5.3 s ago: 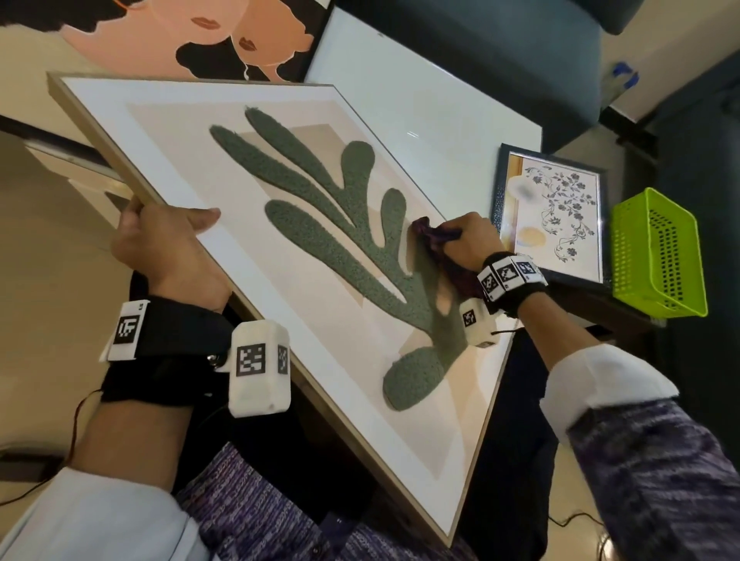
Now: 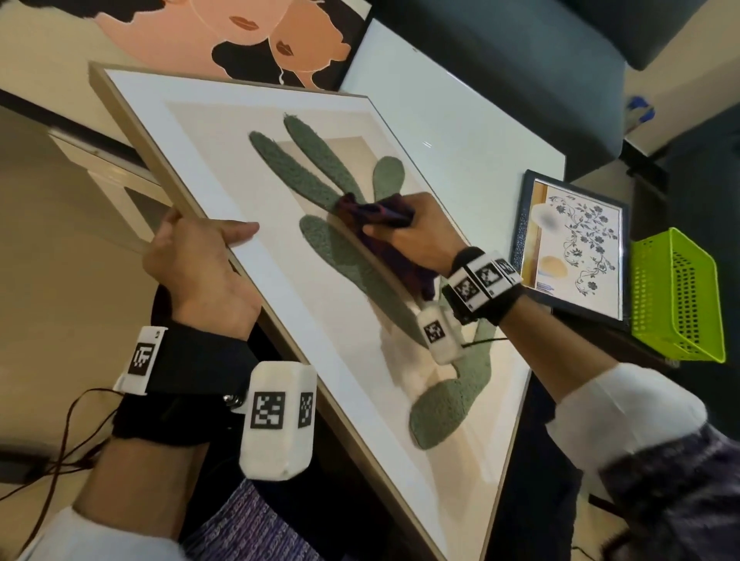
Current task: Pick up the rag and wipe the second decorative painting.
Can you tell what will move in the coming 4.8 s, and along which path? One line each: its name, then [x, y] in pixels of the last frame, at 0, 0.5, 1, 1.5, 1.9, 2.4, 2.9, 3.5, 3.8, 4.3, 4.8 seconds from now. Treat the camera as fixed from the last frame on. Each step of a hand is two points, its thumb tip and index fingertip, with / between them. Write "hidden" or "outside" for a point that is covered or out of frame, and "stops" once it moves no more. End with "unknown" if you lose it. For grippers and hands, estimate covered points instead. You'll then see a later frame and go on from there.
purple checkered rag: [384, 237] [377, 226] [281, 138] [372, 226] [271, 138] [420, 281] [395, 223] [378, 206] [368, 190] [321, 142] [316, 126]
left hand: [251, 220]/[242, 209] [251, 241]/[233, 202] [255, 243]/[227, 202] [257, 241]/[234, 211] [254, 241]/[229, 206] [257, 238]/[232, 205] [258, 238]/[227, 196] stops
right hand: [369, 227]/[367, 216] [362, 221]/[359, 212] [265, 128]/[270, 115] [362, 221]/[352, 212] [263, 135]/[265, 123] [415, 271]/[404, 259] [385, 213]/[387, 205] [363, 203]/[368, 199] [357, 184]/[364, 180] [304, 139]/[310, 130] [301, 121]/[311, 109]

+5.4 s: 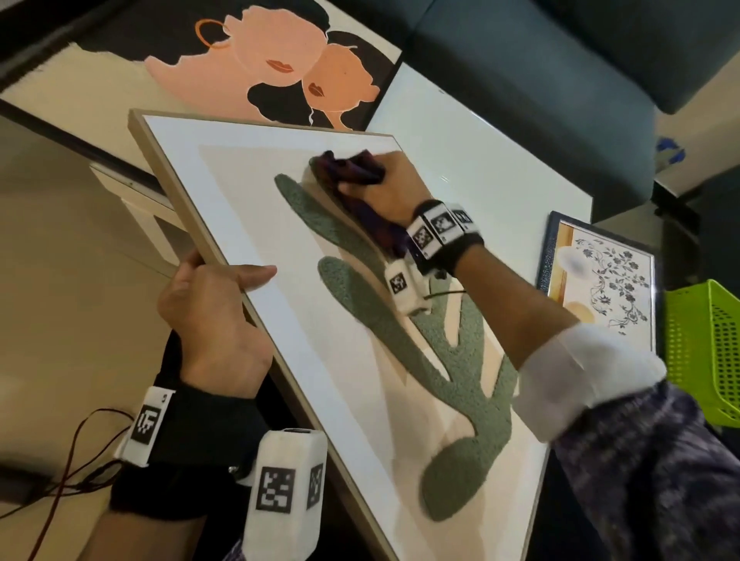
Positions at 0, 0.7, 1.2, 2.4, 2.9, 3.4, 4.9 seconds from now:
framed green leaf painting: [390, 308] [392, 309] [391, 307] [395, 309] [398, 302] [401, 295] [371, 304]
purple checkered rag: [356, 193] [418, 261] [424, 258] [477, 251] [434, 186] [411, 162] [221, 114]
right hand: [344, 187]/[349, 178] [410, 253]/[410, 246] [416, 247]/[418, 242] [473, 247]/[475, 240] [434, 195]/[431, 193] [417, 178]/[412, 166] [241, 140]/[219, 127]

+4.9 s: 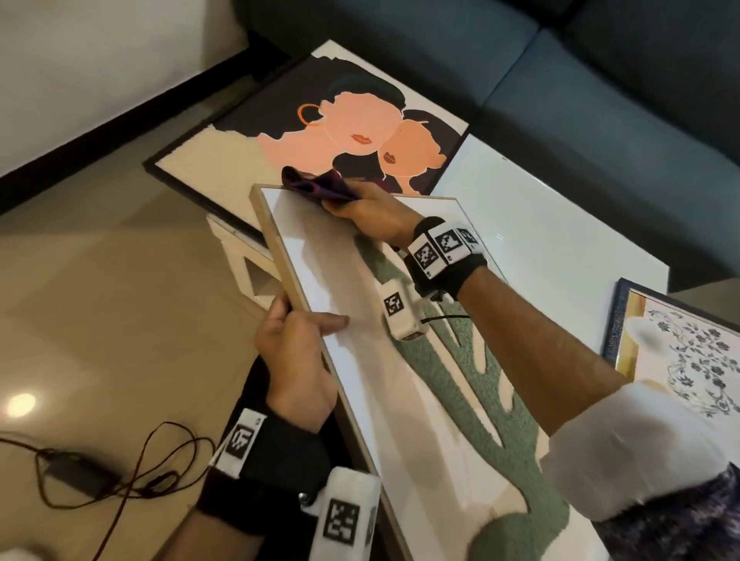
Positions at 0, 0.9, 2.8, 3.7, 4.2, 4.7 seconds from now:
framed green leaf painting: [430, 359] [450, 385] hidden hidden hidden [455, 367]
purple checkered rag: [318, 186] [305, 289] hidden hidden hidden [499, 255]
left hand: [346, 327]/[324, 279] [272, 308]/[304, 280] unknown
right hand: [331, 207]/[315, 196] [314, 327]/[279, 276] unknown

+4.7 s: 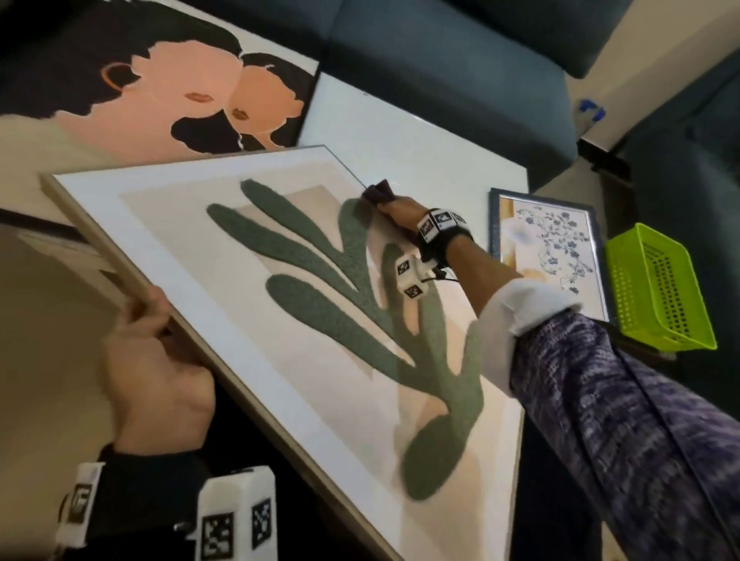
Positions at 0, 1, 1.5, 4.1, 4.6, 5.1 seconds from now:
framed green leaf painting: [353, 312] [343, 312] [354, 314] hidden hidden [375, 291]
purple checkered rag: [379, 193] [216, 138] [342, 172] hidden [652, 301] [652, 301]
left hand: [150, 294]/[166, 284] [171, 295]/[168, 280] [176, 296]/[171, 282] unknown
right hand: [376, 206]/[379, 214] [235, 152]/[223, 150] [336, 142]/[324, 146] unknown

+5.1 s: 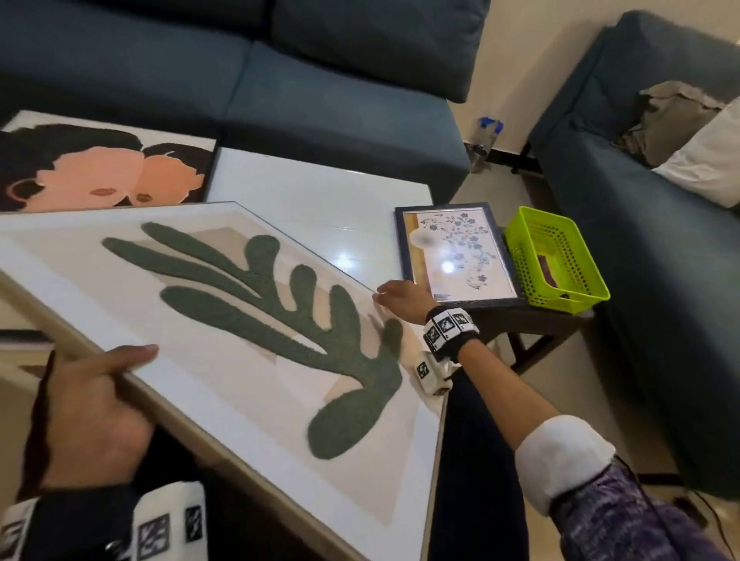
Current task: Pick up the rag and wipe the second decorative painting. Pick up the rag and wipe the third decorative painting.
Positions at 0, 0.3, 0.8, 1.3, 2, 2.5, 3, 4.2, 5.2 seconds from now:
framed green leaf painting: [260, 318] [256, 322] [236, 311] [275, 258] [303, 238] [298, 248] [294, 249] [288, 248] [283, 250]
left hand: [161, 337]/[182, 337] [150, 340]/[106, 305] [107, 326]/[72, 279] [132, 207]/[129, 175] [204, 258]/[208, 246] [208, 255]/[209, 254] [206, 255]/[203, 252] [226, 244]/[209, 248] [210, 275]/[197, 251]
right hand: [374, 295]/[378, 298] [367, 291]/[378, 299] [350, 283]/[360, 304] [389, 258]/[391, 274] [416, 255]/[417, 274] [403, 270]/[403, 283] [400, 276]/[396, 285] [390, 276]/[392, 284] [281, 263]/[277, 260]

